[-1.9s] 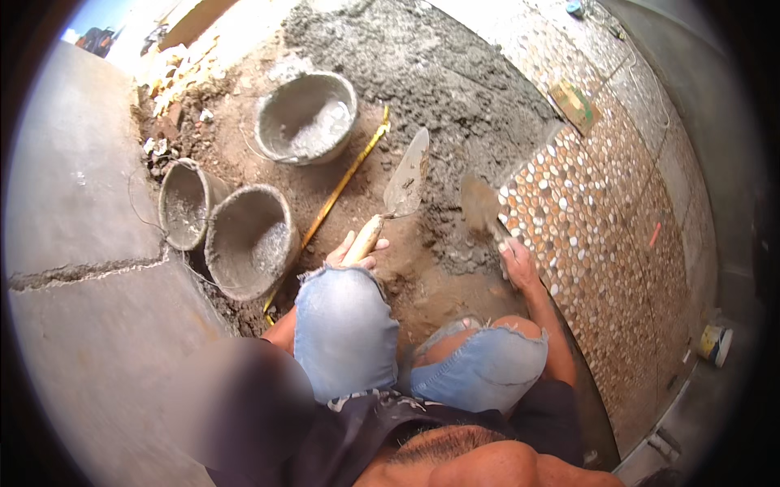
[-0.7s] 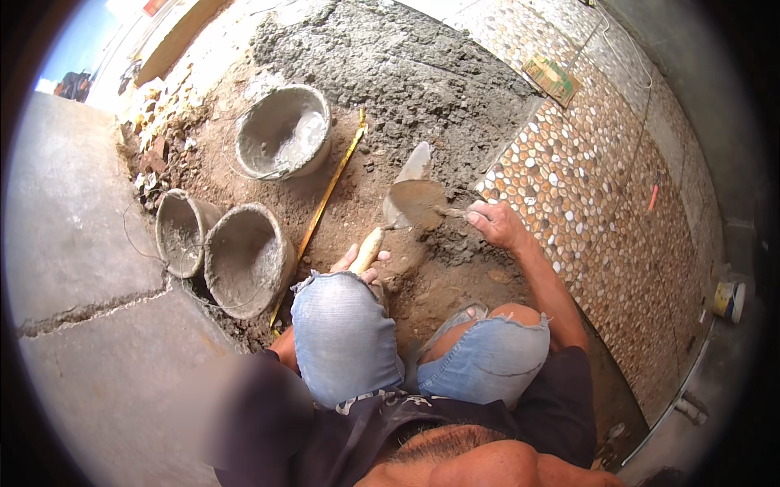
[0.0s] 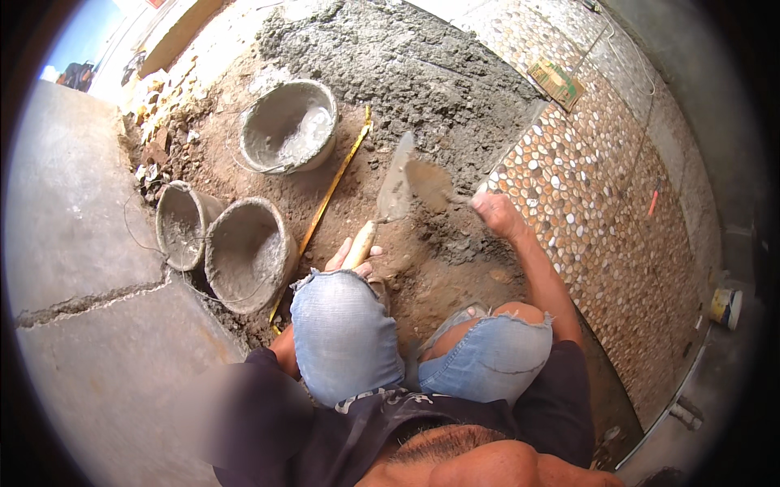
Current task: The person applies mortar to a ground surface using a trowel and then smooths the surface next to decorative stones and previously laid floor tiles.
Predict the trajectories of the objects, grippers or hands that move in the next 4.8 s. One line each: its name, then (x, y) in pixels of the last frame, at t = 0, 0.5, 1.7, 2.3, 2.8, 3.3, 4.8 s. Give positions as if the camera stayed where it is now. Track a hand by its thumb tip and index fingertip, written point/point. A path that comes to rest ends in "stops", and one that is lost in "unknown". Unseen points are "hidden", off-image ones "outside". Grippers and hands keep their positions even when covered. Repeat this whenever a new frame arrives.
pointed steel trowel with pale wooden handle: (391, 201) (407, 201) (381, 189) (343, 190) (251, 154) (281, 126) (281, 126)
rounded brown mortar trowel: (439, 191) (473, 184) (435, 200) (490, 88) (474, 170) (480, 185) (577, 176)
yellow measuring tape: (319, 212) (319, 212) (319, 212) (319, 212) (319, 212) (319, 212) (330, 195)
left hand: (343, 241)/(377, 251) (357, 235)/(391, 247) (360, 224)/(385, 234) (331, 238)/(348, 239) (247, 184)/(259, 188) (251, 135)/(223, 120) (348, 193)/(341, 189)
right hand: (474, 202)/(477, 208) (497, 200)/(473, 224) (452, 248)/(455, 221) (476, 156)/(491, 128) (468, 213)/(473, 202) (474, 227)/(477, 217) (575, 226)/(586, 213)

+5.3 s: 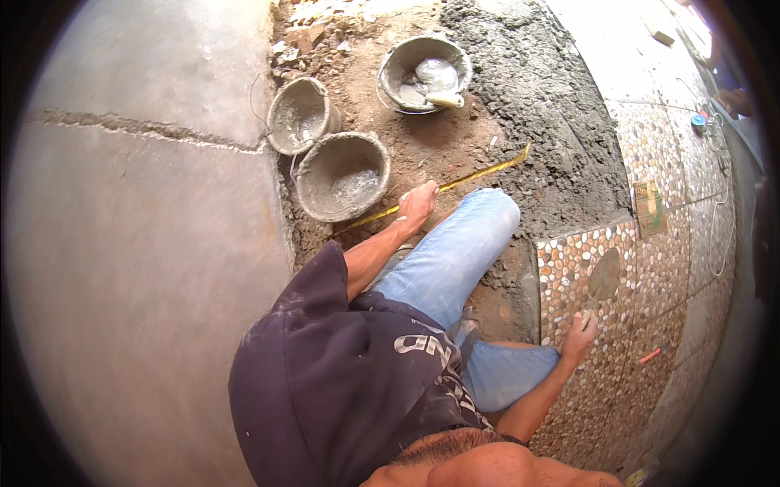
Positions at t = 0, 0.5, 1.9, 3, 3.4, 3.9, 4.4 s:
rounded brown mortar trowel: (601, 287) (599, 277) (564, 273) (502, 356) (500, 322) (497, 327) (499, 338)
yellow measuring tape: (422, 197) (255, 139) hidden hidden hidden hidden hidden
left hand: (434, 190)/(432, 190) (253, 17)/(283, 13) (569, 156)/(567, 148) (585, 207)/(585, 211) (582, 203)/(582, 207) stops
right hand: (579, 314)/(593, 311) (579, 305)/(590, 301) (540, 293)/(551, 295) (479, 349)/(485, 360) (473, 322)/(482, 332) (471, 326)/(481, 335) (471, 329)/(480, 341)

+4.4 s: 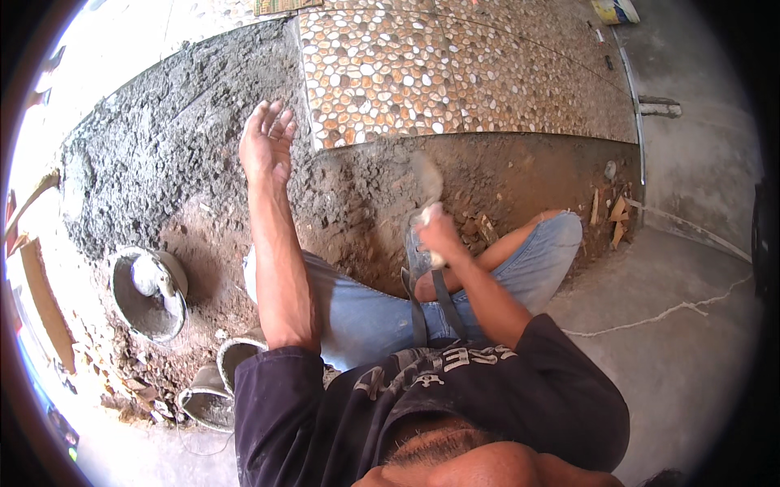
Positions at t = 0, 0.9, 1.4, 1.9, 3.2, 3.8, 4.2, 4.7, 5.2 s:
rounded brown mortar trowel: (430, 189) (389, 199) (366, 188) (473, 153) (401, 139) (356, 155) (343, 156) (349, 164) (422, 144)
left hand: (258, 109)/(265, 102) (236, 121)/(245, 114) (240, 121)/(246, 113) (229, 129)/(237, 120) (215, 136)/(222, 124) (201, 148)/(208, 136) (202, 145)/(210, 134) (208, 138)/(216, 127) (204, 138)/(213, 127)
right hand: (418, 225)/(433, 211) (374, 233)/(390, 215) (378, 233)/(382, 212) (459, 175)/(463, 175) (397, 162)/(400, 162) (384, 188)/(390, 171) (373, 177)/(378, 169) (378, 193)/(386, 184) (444, 169)/(450, 159)

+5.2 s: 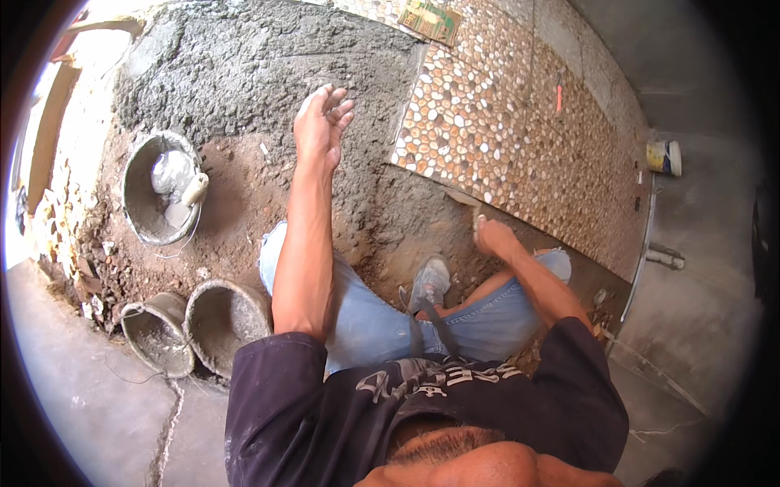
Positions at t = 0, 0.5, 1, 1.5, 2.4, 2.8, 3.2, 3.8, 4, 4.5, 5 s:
rounded brown mortar trowel: (469, 202) (463, 200) (452, 196) (459, 195) (426, 211) (485, 233) (450, 231) (442, 223) (392, 209) (405, 214) (413, 194)
left hand: (324, 88)/(330, 85) (326, 93)/(333, 90) (336, 93)/(343, 91) (348, 91)/(354, 90) (357, 93)/(362, 92) (362, 92)/(370, 92) (353, 92)/(359, 90) (358, 92)/(364, 90) (352, 94)/(358, 92) (345, 92)/(350, 91) (342, 93)/(350, 92)
right hand: (479, 230)/(485, 224) (467, 230)/(473, 222) (465, 224)/(469, 217) (473, 226)/(480, 218) (419, 234)/(420, 241) (469, 239)/(465, 245) (435, 249)/(441, 250) (417, 238)/(425, 242) (380, 240)/(387, 240) (387, 243)/(400, 242) (418, 231)/(424, 223)

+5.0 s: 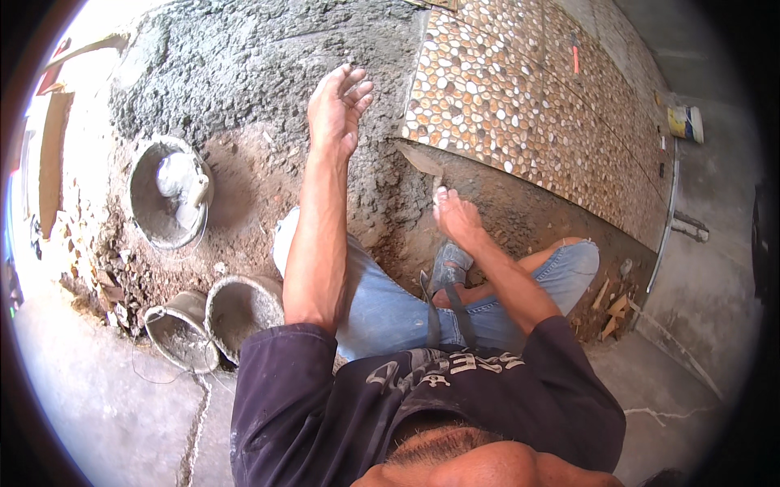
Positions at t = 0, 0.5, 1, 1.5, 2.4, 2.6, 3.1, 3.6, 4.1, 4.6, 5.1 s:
rounded brown mortar trowel: (430, 168) (452, 173) (475, 201) (458, 207) (435, 209) (429, 203) (399, 195) (404, 225) (432, 208) (242, 54) (397, 176)
left hand: (338, 70)/(348, 68) (338, 70)/(347, 67) (353, 68)/(360, 65) (357, 70)/(363, 68) (342, 72)/(349, 69) (342, 73)/(348, 72) (302, 94)/(304, 90) (474, 217)/(463, 181) (441, 245)/(428, 210) (438, 284)/(419, 240) (461, 339)/(448, 320)
right hand: (438, 207)/(444, 198) (464, 210)/(470, 199) (462, 221)/(469, 222) (433, 226)/(441, 228) (420, 234)/(423, 236) (413, 232)/(415, 234) (397, 216)/(398, 206) (377, 202)/(376, 202) (400, 180)/(395, 187) (239, 60)/(242, 65) (430, 166)/(419, 149)

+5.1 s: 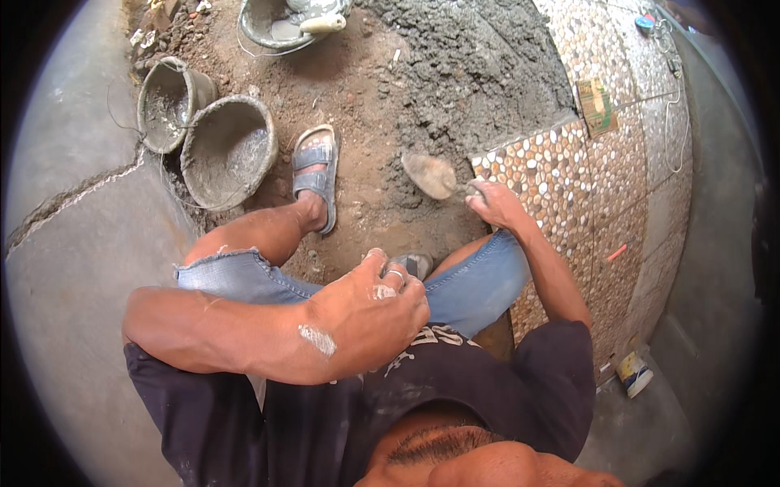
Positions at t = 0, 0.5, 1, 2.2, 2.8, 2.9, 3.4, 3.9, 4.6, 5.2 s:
rounded brown mortar trowel: (441, 181) (434, 186) (404, 183) (425, 167) (440, 194) (443, 198) (426, 198) (442, 212) (452, 83) (440, 19)
left hand: (397, 326)/(401, 303) (393, 348)/(409, 309) (393, 344)/(410, 303) (381, 337)/(402, 288) (378, 336)/(406, 295) (379, 337)/(406, 296) (390, 337)/(413, 304) (400, 340)/(426, 309) (393, 342)/(423, 304) (382, 326)/(415, 295)
right hand: (469, 200)/(474, 183) (452, 180)/(460, 174) (422, 177)/(429, 170) (444, 162)/(450, 152) (462, 187)/(468, 175) (466, 192)/(470, 178) (455, 195)/(461, 189) (457, 208)/(461, 201) (474, 86)/(482, 82) (455, 33)/(465, 31)

